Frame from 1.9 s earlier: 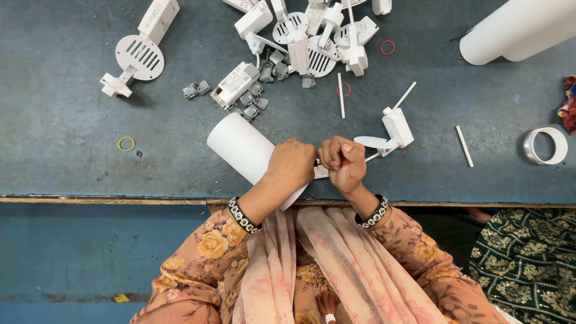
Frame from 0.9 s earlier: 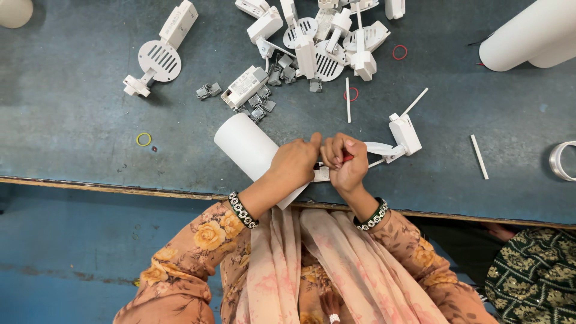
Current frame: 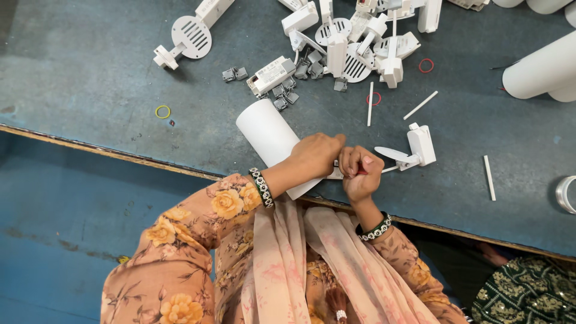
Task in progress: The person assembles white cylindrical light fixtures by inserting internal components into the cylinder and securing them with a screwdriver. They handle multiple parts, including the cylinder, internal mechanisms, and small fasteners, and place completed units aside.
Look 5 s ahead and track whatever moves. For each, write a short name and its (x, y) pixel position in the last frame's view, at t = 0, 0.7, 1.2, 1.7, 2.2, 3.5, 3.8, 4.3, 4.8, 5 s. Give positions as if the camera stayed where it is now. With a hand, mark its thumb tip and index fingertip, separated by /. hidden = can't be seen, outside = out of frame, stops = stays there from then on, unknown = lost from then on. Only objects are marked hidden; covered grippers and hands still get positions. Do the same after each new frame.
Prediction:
white cylindrical housing: (275, 144) (276, 149) (277, 144) (276, 140) (270, 142) (313, 152) (313, 152) (313, 152) (305, 155) (298, 148)
white driver with vented plate and track adapter: (385, 164) (386, 167) (386, 162) (384, 158) (378, 161) (418, 166) (418, 166) (418, 166) (418, 166) (390, 171)
red-handled screwdriver: (353, 165) (357, 163) (354, 159) (352, 159) (350, 162) hidden (498, 168) stops
small grey terminal cover: hidden hidden hidden hidden hidden (305, 89) (342, 127) (362, 189) (410, 174) (386, 171)
left hand: (326, 162)/(332, 149) (326, 159)/(331, 143) (326, 159)/(332, 142) (328, 157)/(332, 144) (327, 155)/(333, 144) (301, 90)/(297, 84) (331, 128)/(336, 127) (351, 171)/(351, 176) (338, 210)/(351, 159) (322, 193)/(336, 163)
right hand: (369, 156)/(355, 172) (368, 144)/(356, 164) (365, 146)/(353, 166) (363, 149)/(351, 167) (361, 150)/(350, 167) (484, 147)/(491, 139) (381, 178)/(383, 159) (366, 205)/(376, 184) (414, 184)/(417, 165) (380, 179)/(379, 163)

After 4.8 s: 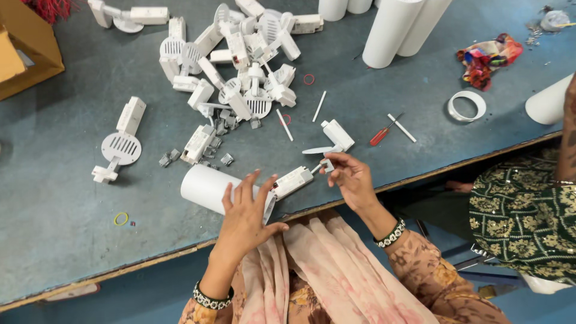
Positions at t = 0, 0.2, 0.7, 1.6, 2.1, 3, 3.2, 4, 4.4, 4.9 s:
white driver with vented plate and track adapter: (311, 167) (302, 171) (312, 166) (319, 165) (320, 165) (313, 154) (310, 160) (314, 160) stops
small grey terminal cover: (326, 166) (310, 173) (282, 185) (281, 191) (282, 193) hidden hidden hidden hidden hidden
left hand: (285, 224)/(271, 178) (269, 217)/(265, 188) (265, 220)/(266, 192) (266, 223)/(266, 195) (267, 225)/(268, 199) (253, 215)/(250, 197) (249, 220)/(248, 203) (244, 219)/(250, 204) (250, 217)/(252, 206) (263, 218)/(256, 199)
right hand: (333, 171)/(327, 155) (309, 181)/(302, 170) (284, 190)/(276, 178) (282, 198)/(276, 186) (285, 200)/(281, 189) (272, 197)/(265, 184) (273, 199)/(263, 190) (274, 202)/(267, 186) (283, 201)/(274, 191) (278, 200)/(270, 188)

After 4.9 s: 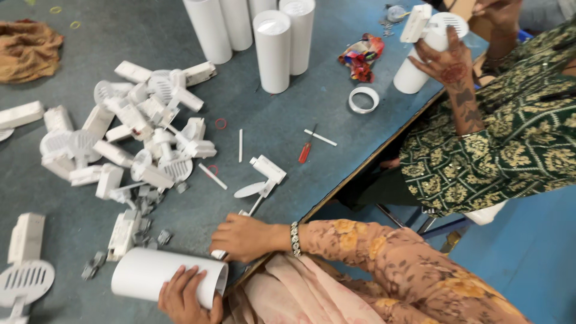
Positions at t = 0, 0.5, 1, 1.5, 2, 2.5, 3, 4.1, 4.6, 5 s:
white cylindrical housing: (169, 278) (169, 267) (169, 267) (162, 283) (162, 269) (144, 272) (149, 304) (161, 287) (167, 266) (168, 253)
white driver with vented plate and track adapter: (249, 207) (252, 203) (251, 203) (247, 211) (218, 217) (179, 255) (181, 256) (218, 192) (209, 225) (196, 208)
left hand: (216, 287)/(201, 270) (213, 282)/(202, 266) (215, 280)/(204, 263) (206, 279)/(194, 263) (148, 258)/(148, 245) (119, 260)/(129, 249) (141, 298)/(136, 276) (142, 279)/(149, 256) (142, 263)/(149, 246) (138, 251)/(147, 231)
right hand: (227, 260)/(214, 251) (224, 253)/(215, 245) (225, 254)/(214, 244) (253, 221)/(240, 209) (231, 218)/(206, 219) (193, 253)/(163, 265) (175, 254)/(143, 241) (187, 186)/(208, 182) (201, 257)/(190, 218) (168, 225)/(179, 205)

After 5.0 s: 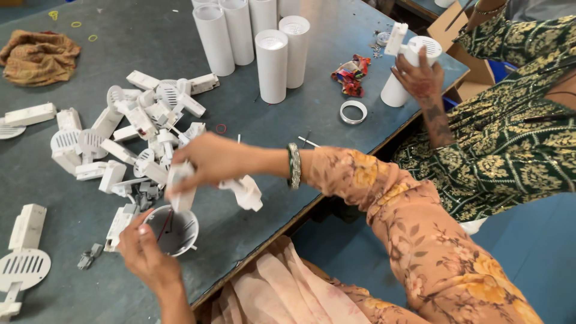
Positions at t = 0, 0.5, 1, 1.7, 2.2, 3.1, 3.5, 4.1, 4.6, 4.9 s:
white cylindrical housing: (169, 231) (179, 220) (206, 230) (215, 226) (234, 243) (251, 243) (256, 239) (262, 237) (256, 250) (237, 250)
white driver with vented plate and track adapter: (198, 184) (186, 173) (230, 166) (227, 167) (228, 174) (238, 186) (239, 183) (253, 183) (253, 192) (240, 209)
left hand: (143, 225)/(150, 211) (194, 225)/(149, 208) (223, 254)/(182, 222) (227, 252)/(180, 224) (240, 262)/(189, 235) (258, 278)/(205, 242) (264, 275)/(210, 239) (269, 278)/(211, 240) (264, 286)/(200, 247) (253, 283)/(193, 238)
right hand: (173, 195)/(183, 183) (185, 199)/(161, 165) (214, 157)/(207, 157) (201, 155)/(206, 159) (199, 153)/(215, 173) (225, 217)/(218, 198) (224, 202)/(217, 191) (234, 205)/(229, 190) (230, 168)/(235, 189) (264, 216)/(226, 193)

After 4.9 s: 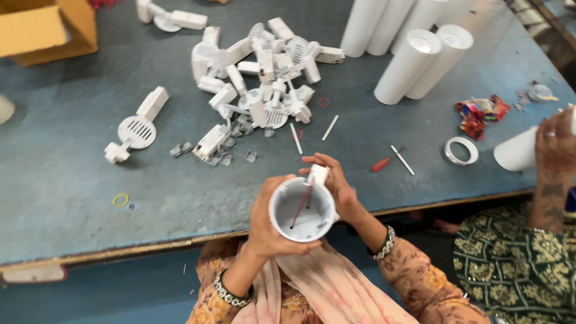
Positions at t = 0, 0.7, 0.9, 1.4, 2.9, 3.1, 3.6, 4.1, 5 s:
white cylindrical housing: (301, 211) (331, 185) (343, 186) (323, 136) outside outside stops
white driver with vented plate and track adapter: (319, 178) (355, 162) (360, 154) (346, 154) outside outside stops
white cylindrical housing: (407, 67) (407, 67) (407, 67) (407, 67) (407, 67) (407, 67) (422, 76) (385, 58) (238, 191)
left hand: (320, 241)/(292, 177) (337, 223)/(322, 152) (346, 223)/(339, 150) (276, 158)/(265, 137) unknown
right hand: (348, 194)/(318, 158) (344, 216)/(363, 165) (350, 216)/(352, 181) (353, 144)/(359, 114) outside (306, 68)/(303, 57) (399, 78)/(429, 48) (367, 69)/(391, 48) (271, 258)/(260, 234)

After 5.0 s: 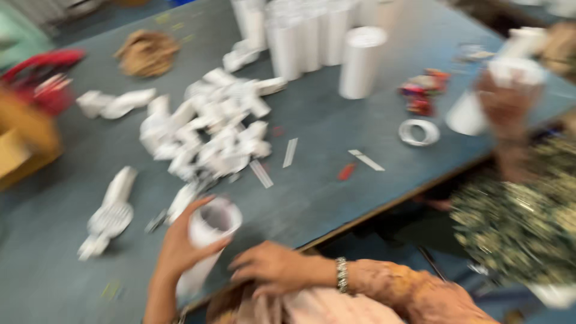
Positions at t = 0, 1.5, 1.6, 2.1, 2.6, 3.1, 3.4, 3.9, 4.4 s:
white cylindrical housing: (205, 243) (229, 237) (227, 234) (249, 233) (235, 240) (239, 241) (245, 245) (243, 235) (199, 244)
left hand: (224, 241)/(207, 201) (263, 250)/(229, 207) (262, 247)/(234, 206) (282, 248)/(265, 206) (273, 250)/(246, 214) (277, 254)/(253, 217) (283, 258)/(267, 222) (267, 217)/(262, 212) (232, 226)/(229, 224)
right hand: (258, 295)/(239, 277) (244, 231)/(243, 222) (246, 238)/(241, 225) (279, 202)/(276, 201) (283, 214)/(280, 207) (278, 212)/(276, 210) (273, 227)/(270, 224) (273, 222)/(267, 207) (234, 269)/(239, 223)

